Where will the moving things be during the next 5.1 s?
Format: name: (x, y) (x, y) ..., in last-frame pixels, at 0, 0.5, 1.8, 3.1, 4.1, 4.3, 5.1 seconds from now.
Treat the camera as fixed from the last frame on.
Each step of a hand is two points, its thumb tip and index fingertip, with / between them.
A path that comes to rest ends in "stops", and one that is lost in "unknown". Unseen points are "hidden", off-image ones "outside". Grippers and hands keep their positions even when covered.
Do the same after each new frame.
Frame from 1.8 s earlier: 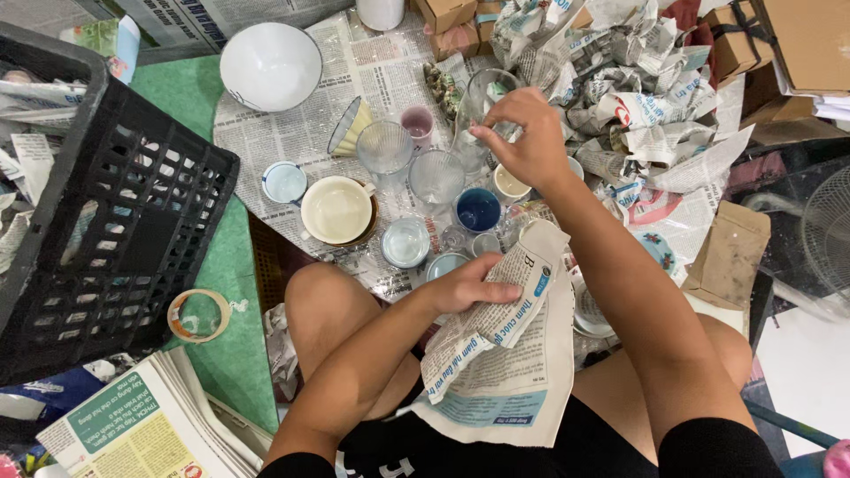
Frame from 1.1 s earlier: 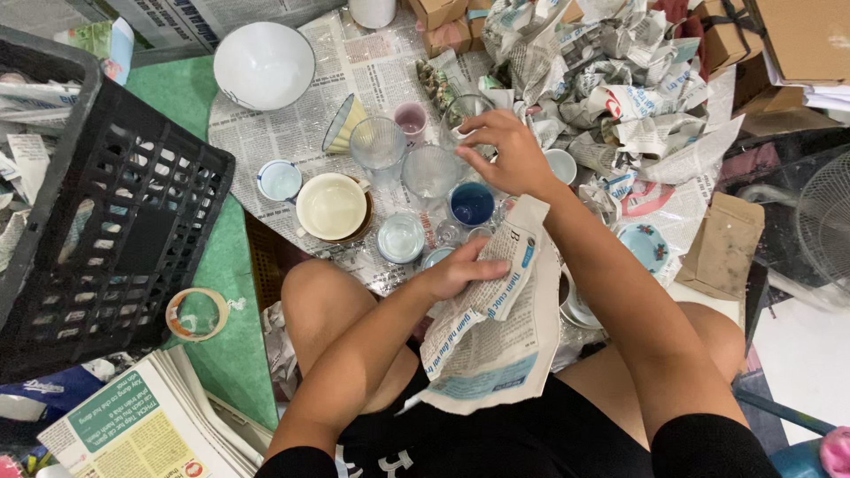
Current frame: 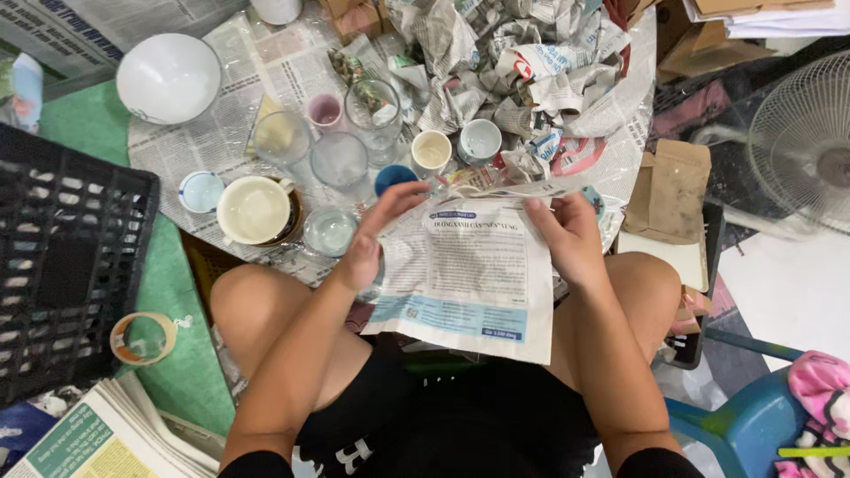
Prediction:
newspaper sheet with light blue band: (467, 272) (465, 227) (469, 245) (492, 265) (498, 269) (488, 278) (467, 269)
left hand: (368, 237)/(427, 187) (418, 213)/(417, 204) (389, 208)/(406, 197) (441, 238)/(432, 225) (426, 239)/(422, 236) (425, 212)/(419, 196) (432, 227)/(428, 224)
right hand: (535, 205)/(533, 190) (524, 220)/(522, 204) (540, 214)/(565, 177) (544, 208)/(545, 207) (559, 204)/(558, 202) (549, 210)/(548, 207) (529, 216)/(527, 207)

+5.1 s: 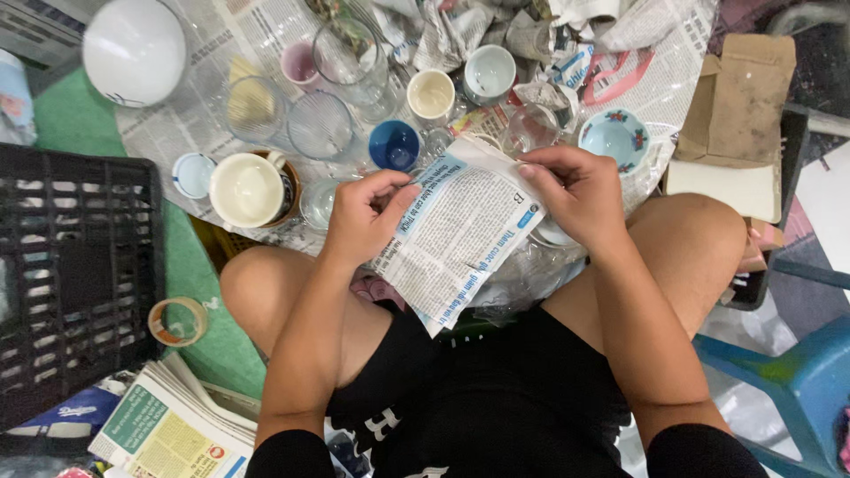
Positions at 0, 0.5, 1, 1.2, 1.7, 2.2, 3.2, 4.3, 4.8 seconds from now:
newspaper sheet with light blue band: (458, 232) (448, 179) (452, 179) (460, 201) (457, 215) (455, 233) (452, 261) (451, 262) (429, 161)
left hand: (416, 191)/(412, 187) (395, 171)/(397, 177) (405, 189)/(406, 172) (400, 191)/(402, 173) (385, 197)/(406, 196) (439, 215)/(434, 201) (454, 222)/(446, 208) (439, 239)/(431, 231) (399, 173)/(393, 171)
right hand: (524, 168)/(522, 156) (486, 187)/(482, 183) (494, 182)/(496, 176) (499, 181)/(498, 167) (521, 175)/(505, 179) (478, 212)/(480, 187) (467, 213)/(464, 209) (473, 227)/(470, 206) (480, 202)/(474, 165)

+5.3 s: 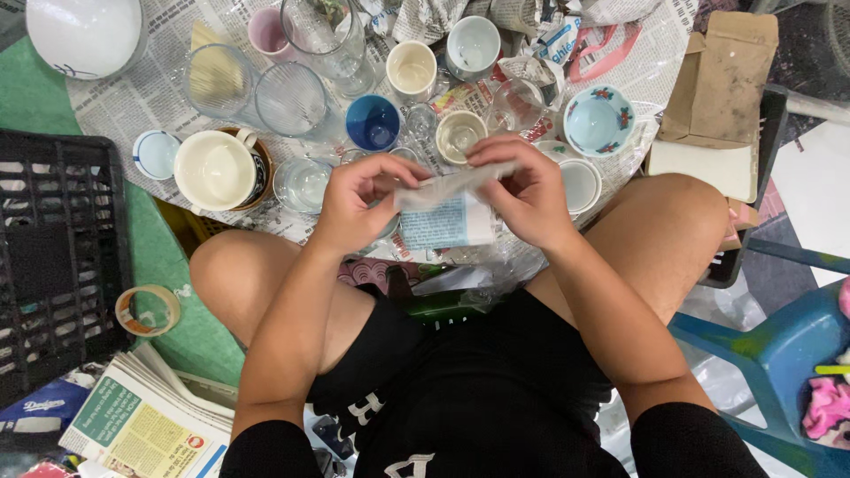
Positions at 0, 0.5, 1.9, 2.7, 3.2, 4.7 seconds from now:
left hand: (405, 195)/(412, 186) (395, 197)/(421, 194) (437, 198)/(430, 187) (419, 201)/(440, 189) (413, 196)/(431, 170) (435, 191)/(436, 181)
right hand: (477, 184)/(475, 163) (478, 185)/(478, 159) (471, 207)/(472, 181) (474, 200)/(466, 180) (463, 192)/(462, 157) (461, 190)/(456, 175)

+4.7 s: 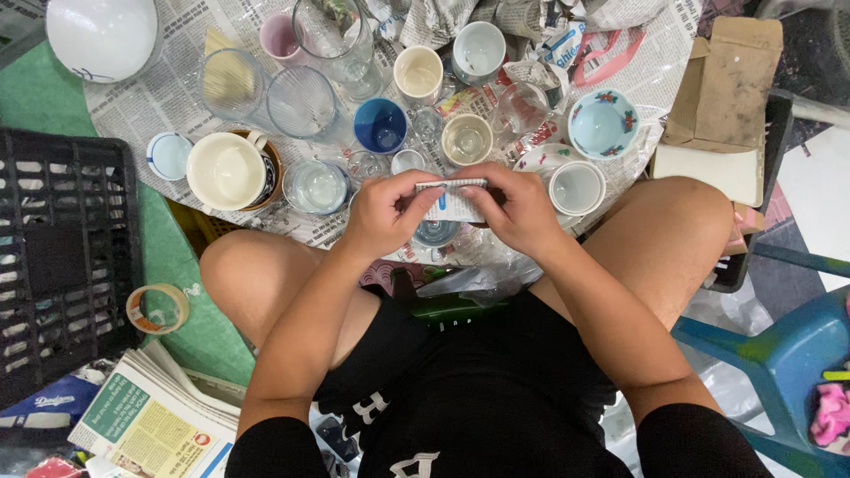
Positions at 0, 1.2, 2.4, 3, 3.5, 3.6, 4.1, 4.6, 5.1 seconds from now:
newspaper sheet with light blue band: (452, 200) (372, 210) hidden hidden hidden hidden hidden hidden hidden
crumpled newspaper piece with blue lettering: (563, 46) (563, 46) (563, 46) (563, 46) (563, 46) (563, 46) (544, 46) (529, 38) (533, 47)
left hand: (438, 190)/(439, 180) (355, 216)/(347, 198) outside (168, 209)/(136, 177) (370, 181)/(376, 164) (377, 182)/(384, 163) (401, 188)/(414, 168) (407, 196)/(424, 175) (416, 201)/(435, 182)
right hand: (464, 190)/(459, 175) (451, 237)/(467, 166) (262, 387)/(228, 339) (314, 350)/(291, 312) (455, 174)/(439, 152) (499, 121)/(478, 102) (537, 84)/(523, 55) (548, 77)/(545, 54) (555, 73)/(552, 54)

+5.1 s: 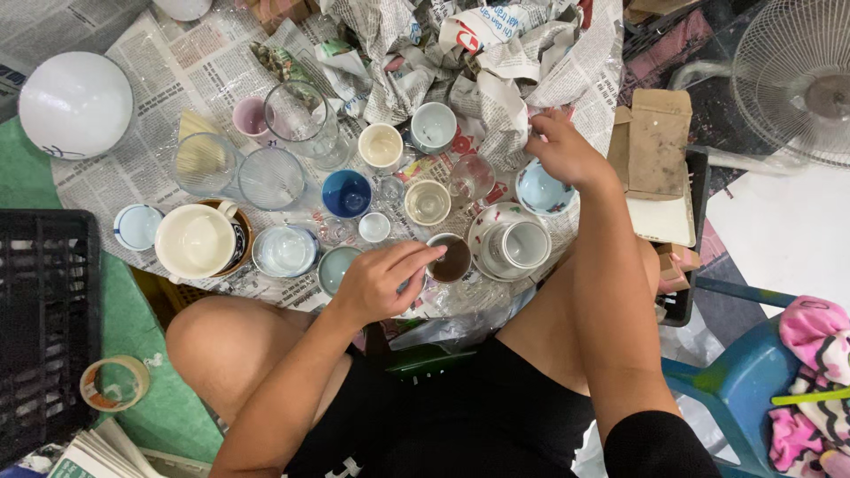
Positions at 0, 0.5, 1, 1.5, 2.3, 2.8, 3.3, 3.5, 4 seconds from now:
crumpled newspaper piece with blue lettering: (502, 119) (505, 103) (390, 222) (392, 268) (371, 239) (382, 238) (383, 253) stops
left hand: (420, 267)/(438, 249) (418, 263)/(432, 242) (335, 241)/(367, 205) (366, 267)/(370, 210) (319, 224)/(363, 202) (339, 251)/(341, 204) (348, 256)/(349, 206) (336, 244)/(360, 207) (328, 245)/(383, 223)
right hand: (526, 144)/(521, 128) (533, 144)/(530, 122) (429, 246)/(411, 237) (427, 273)/(411, 244) (412, 248)/(403, 238) (433, 217)/(438, 199) (398, 273)/(389, 255) (398, 264)/(390, 249) (412, 247)/(410, 242)

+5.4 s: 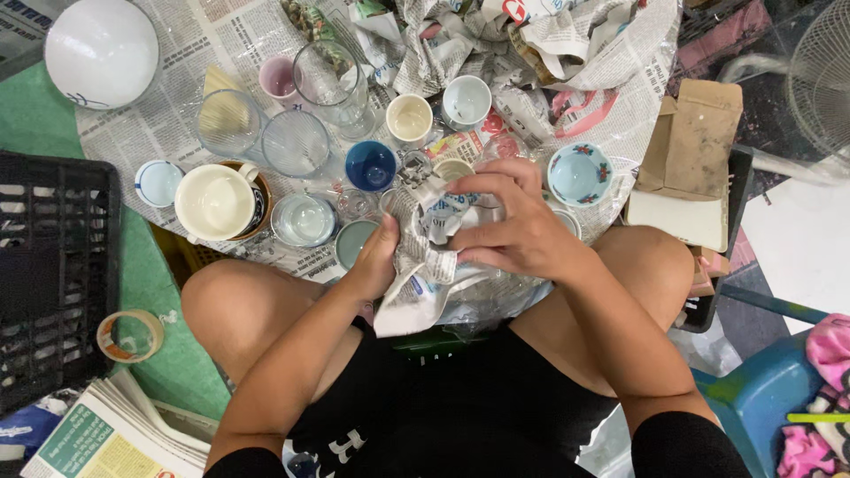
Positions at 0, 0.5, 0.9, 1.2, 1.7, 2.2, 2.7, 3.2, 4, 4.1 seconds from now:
crumpled newspaper piece with blue lettering: (422, 250) (446, 291) (443, 288) (448, 291) (406, 284) (429, 287) (434, 289) (446, 263) (460, 227) (460, 226)
white cup with blue pattern: hidden hidden hidden (504, 306) (602, 150) (587, 175) stops
left hand: (387, 215)/(430, 215) (397, 240)/(429, 215) (413, 239)/(421, 239) (412, 242)/(420, 239) (369, 220)/(384, 212) (397, 229)/(410, 223) (402, 233)/(415, 226) (398, 225)/(415, 205) (402, 222)/(398, 184) (395, 224)/(382, 182)
right hand: (462, 265)/(458, 246) (485, 306)/(476, 285) (488, 311)/(477, 286) (515, 328)/(509, 304) (606, 181)/(625, 175) (580, 187)/(593, 180) (572, 186)/(586, 178) (516, 266)/(526, 168) (498, 176)/(495, 146) (494, 180)/(487, 151)

